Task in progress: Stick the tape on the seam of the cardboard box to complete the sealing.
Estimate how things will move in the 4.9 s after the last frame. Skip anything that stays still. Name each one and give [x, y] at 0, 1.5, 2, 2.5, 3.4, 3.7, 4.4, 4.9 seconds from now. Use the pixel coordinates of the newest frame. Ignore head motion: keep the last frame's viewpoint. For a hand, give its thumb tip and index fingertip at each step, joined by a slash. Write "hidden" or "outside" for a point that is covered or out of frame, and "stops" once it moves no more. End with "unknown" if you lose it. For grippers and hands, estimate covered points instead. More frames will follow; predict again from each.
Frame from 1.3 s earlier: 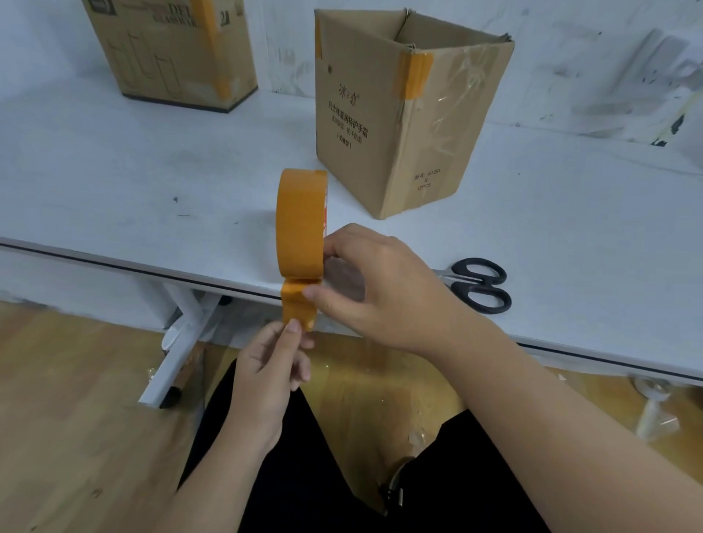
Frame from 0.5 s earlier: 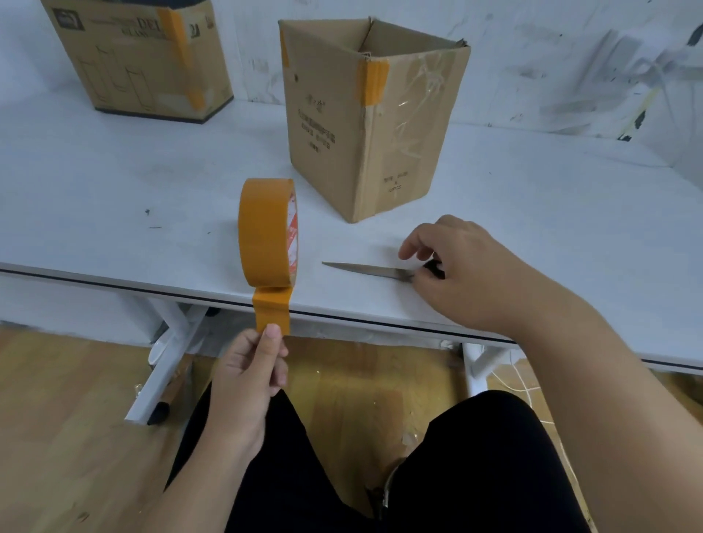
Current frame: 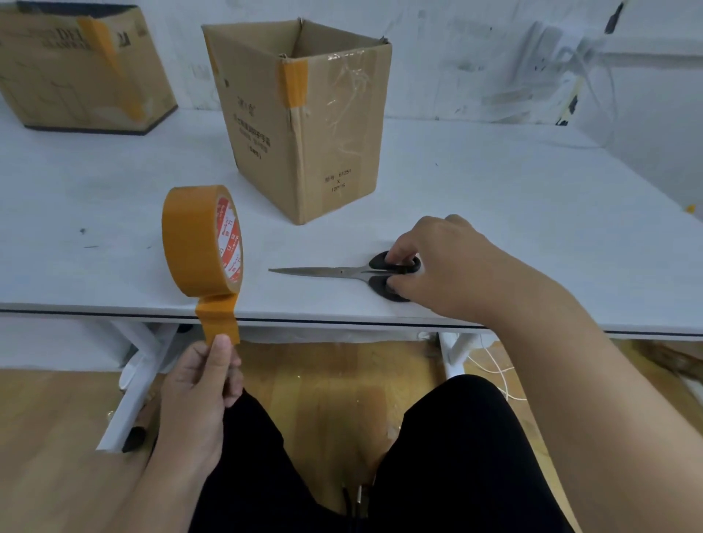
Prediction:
black-handled scissors: [360, 273] [301, 343] [302, 343] [286, 339] [284, 336] [287, 335] [260, 328] [341, 238]
small piece of orange tape: [222, 334] [220, 339] [220, 340] [215, 337] [218, 340] [220, 342] [243, 369] [279, 374]
left hand: [223, 338]/[233, 364] [220, 340]/[236, 360] [218, 340]/[236, 360] [219, 343]/[235, 360] [230, 340]/[231, 348] [237, 345]/[239, 355] [244, 385]/[255, 391] [270, 387]/[291, 391]
right hand: [386, 270]/[381, 255] [326, 352]/[347, 342] [325, 351]/[344, 340] [307, 343]/[330, 331] [310, 341]/[348, 345] [308, 341]/[335, 336] [297, 329]/[295, 312] [371, 249]/[369, 239]

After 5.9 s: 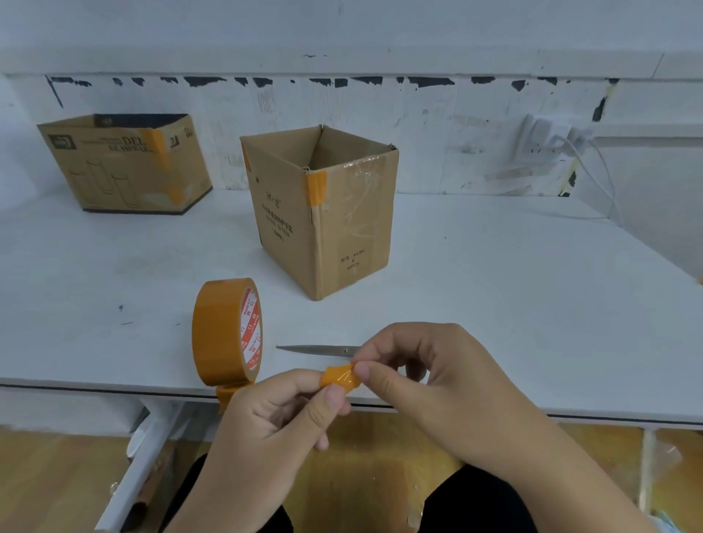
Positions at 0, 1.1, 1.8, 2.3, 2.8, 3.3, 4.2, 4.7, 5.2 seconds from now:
small piece of orange tape: [341, 377] [309, 259] [309, 214] [313, 221] [314, 219] [314, 216] [314, 218] [316, 218] [316, 212]
left hand: [337, 392]/[356, 388] [303, 249]/[316, 247] [304, 211]/[299, 218] [303, 214]/[299, 224] [304, 208]/[298, 214] [304, 204]/[295, 155] [311, 214]/[312, 166] [315, 219]/[312, 170] [310, 205]/[313, 166]
right hand: [356, 364]/[350, 373] [319, 254]/[318, 260] [316, 215]/[318, 215] [322, 214]/[327, 218] [321, 215]/[334, 217] [318, 214]/[332, 172] [318, 220]/[325, 168] [319, 225]/[324, 169] [321, 213]/[324, 169]

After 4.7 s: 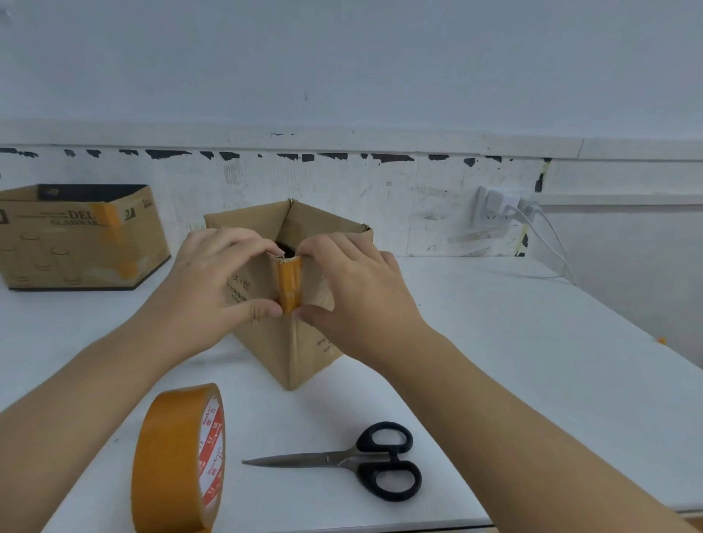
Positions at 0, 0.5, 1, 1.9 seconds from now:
left hand: [287, 306]/[283, 253] [283, 293]/[285, 250] [289, 289]/[288, 251] [292, 293]/[288, 251]
right hand: [292, 311]/[297, 253] [295, 298]/[296, 252] [290, 286]/[296, 251] [294, 296]/[298, 253]

